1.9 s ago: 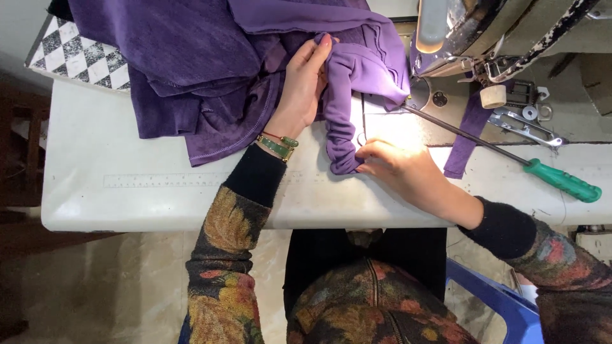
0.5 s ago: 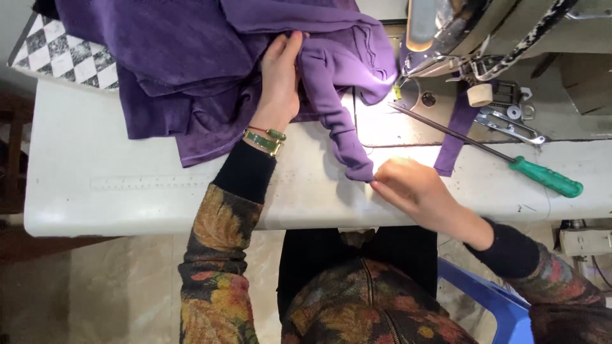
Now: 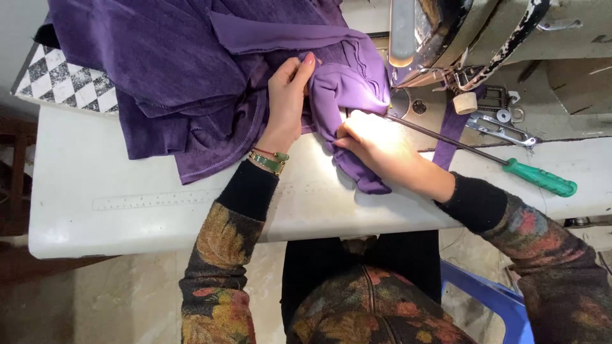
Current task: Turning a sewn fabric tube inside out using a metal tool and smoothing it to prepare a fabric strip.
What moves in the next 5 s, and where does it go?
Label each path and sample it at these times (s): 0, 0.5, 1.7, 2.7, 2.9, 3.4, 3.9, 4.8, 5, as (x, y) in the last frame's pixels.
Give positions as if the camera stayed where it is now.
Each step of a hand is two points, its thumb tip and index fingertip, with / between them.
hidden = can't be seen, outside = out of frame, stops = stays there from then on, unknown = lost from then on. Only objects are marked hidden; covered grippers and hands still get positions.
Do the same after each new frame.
long purple fabric tube: (335, 100) (336, 105) (344, 128) (338, 106) (339, 107) (319, 103) (347, 98) (341, 105) (339, 106)
left hand: (310, 56)/(305, 83) (310, 58)/(315, 72) (325, 69)/(335, 104) (322, 66)/(335, 74) (327, 68)/(332, 86) (284, 52)/(294, 68) (314, 67)/(331, 65) (318, 70)/(327, 86) (307, 60)/(316, 76)
right hand: (337, 143)/(345, 139) (363, 160)/(365, 163) (359, 129)/(362, 134) (347, 141)/(346, 132) (354, 139)/(350, 132) (370, 161)/(365, 163) (404, 126)/(387, 125) (392, 153)/(375, 137) (390, 165)/(385, 159)

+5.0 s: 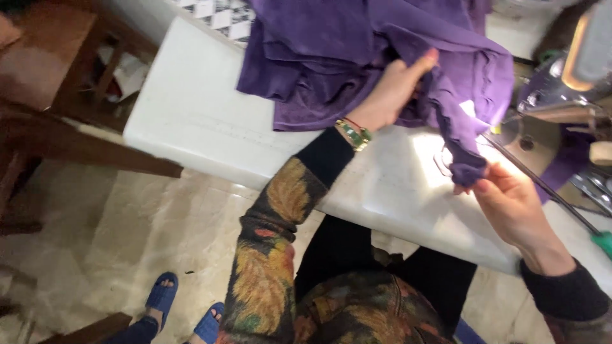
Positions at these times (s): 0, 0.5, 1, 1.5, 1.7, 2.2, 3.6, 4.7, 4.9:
long purple fabric tube: (449, 110) (446, 109) (459, 123) (447, 119) (450, 122) (467, 134) (462, 138) (456, 136) (471, 131)
green-handled screwdriver: (564, 204) (564, 204) (564, 204) (564, 204) (564, 204) (564, 204) outside outside outside
left hand: (438, 54)/(435, 74) (435, 38)/(434, 67) (467, 67)/(469, 85) (443, 48)/(444, 70) (444, 43)/(444, 68) (468, 94)/(460, 104) (463, 91)/(441, 112) (448, 84)/(441, 97) (482, 85)/(481, 101)
right hand: (478, 185)/(473, 178) (480, 217)/(482, 218) (457, 140)/(470, 151) (453, 169)/(446, 187) (462, 178)/(454, 202) (507, 180)/(512, 174) outside (463, 164)/(466, 180) (480, 145)/(471, 155)

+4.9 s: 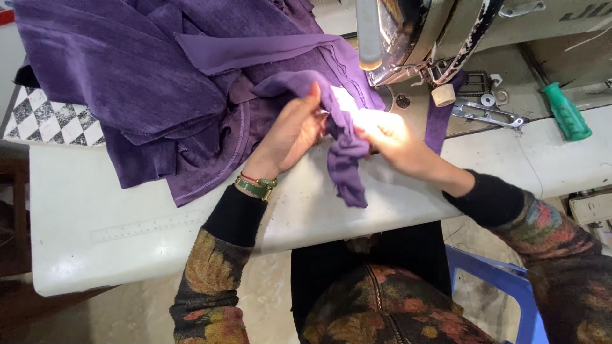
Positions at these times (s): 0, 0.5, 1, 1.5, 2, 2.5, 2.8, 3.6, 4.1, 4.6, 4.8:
long purple fabric tube: (342, 124) (335, 100) (342, 117) (335, 118) (312, 116) (323, 134) (331, 145) (323, 138) (342, 128) stops
left hand: (324, 84)/(334, 96) (308, 87)/(310, 95) (323, 102)/(320, 111) (302, 93)/(305, 108) (265, 72)/(280, 93) (300, 82)/(304, 107) (326, 105)/(330, 114) (285, 80)/(298, 103) (336, 105)/(339, 115) (323, 98)/(322, 125) (327, 100)/(323, 129)
right hand: (358, 131)/(358, 142) (353, 136)/(345, 122) (386, 116)/(380, 121) (390, 128)/(390, 126) (409, 152)/(407, 149) (410, 158)/(424, 124) (383, 179)/(391, 153) (348, 156)/(354, 160) (374, 123)/(368, 111) (365, 150)/(375, 133) (365, 145)/(372, 137)

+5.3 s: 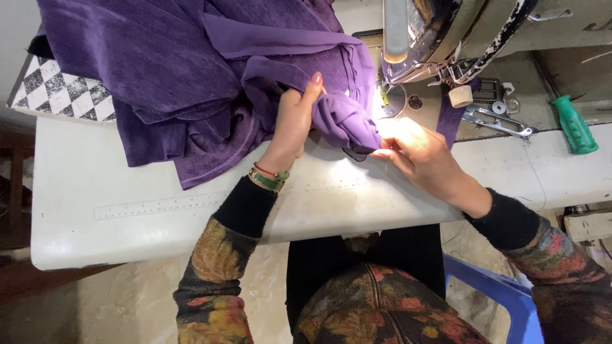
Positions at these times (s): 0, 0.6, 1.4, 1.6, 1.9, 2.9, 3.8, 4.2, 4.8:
long purple fabric tube: (339, 117) (336, 122) (348, 143) (349, 145) (346, 137) (350, 113) (344, 116) (345, 119) (356, 116)
left hand: (317, 76)/(321, 98) (315, 67)/(321, 96) (359, 106)/(361, 122) (354, 101)/(362, 117) (344, 90)/(353, 105) (337, 85)/(341, 97) (328, 84)/(326, 97) (331, 85)/(325, 100) (340, 79)/(342, 94)
right hand: (379, 150)/(389, 149) (407, 188)/(415, 185) (368, 144)/(367, 142) (373, 152)/(372, 152) (371, 161)/(372, 143) (372, 146)/(362, 141) (374, 148)/(372, 135) (368, 166)/(372, 160) (384, 155)/(378, 153)

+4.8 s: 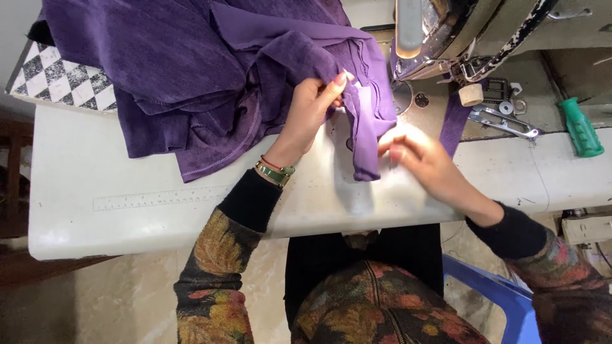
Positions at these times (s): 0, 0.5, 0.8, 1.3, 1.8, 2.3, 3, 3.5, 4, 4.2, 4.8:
long purple fabric tube: (361, 113) (364, 113) (361, 115) (359, 120) (362, 121) (359, 122) (350, 113) (356, 122) (354, 116) (353, 117) (374, 126)
left hand: (347, 74)/(348, 90) (358, 89)/(357, 104) (367, 91)/(362, 108) (345, 66)/(346, 84) (364, 100)/(349, 71) (366, 89)/(358, 81) (346, 80)/(338, 74) (367, 96)/(362, 83) (328, 67)/(324, 84) (307, 54)/(301, 75) (369, 101)/(371, 116)
right hand: (389, 153)/(383, 151) (376, 119)/(373, 115) (373, 124)/(372, 132) (382, 144)/(379, 154) (405, 126)/(394, 118) (380, 133)/(388, 129) (399, 152)/(403, 150) (377, 132)/(384, 125) (392, 150)/(399, 148) (400, 161)/(408, 162) (404, 146)/(412, 145)

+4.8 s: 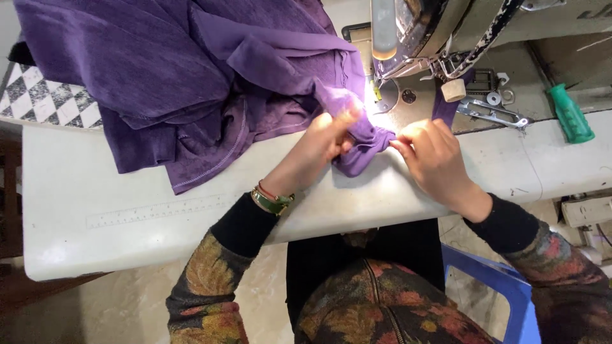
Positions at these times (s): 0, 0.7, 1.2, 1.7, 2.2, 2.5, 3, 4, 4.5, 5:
long purple fabric tube: (361, 129) (359, 133) (358, 126) (326, 147) (348, 163) (362, 155) (325, 155) (361, 187) (356, 185) (353, 182)
left hand: (354, 106)/(357, 119) (356, 106)/(352, 124) (339, 98)/(336, 116) (306, 89)/(314, 90) (375, 248)/(367, 237) (350, 140)/(354, 137) (218, 3)/(245, 8) (394, 124)/(369, 105) (383, 126)/(372, 122) (395, 143)/(400, 130)
right hand: (394, 147)/(401, 145) (365, 139)/(382, 129) (383, 150)/(400, 143) (390, 157)/(397, 140) (336, 145)/(330, 118) (360, 151)/(354, 146) (371, 195)/(358, 192) (403, 120)/(408, 120) (396, 122)/(395, 124) (394, 127)/(393, 130)

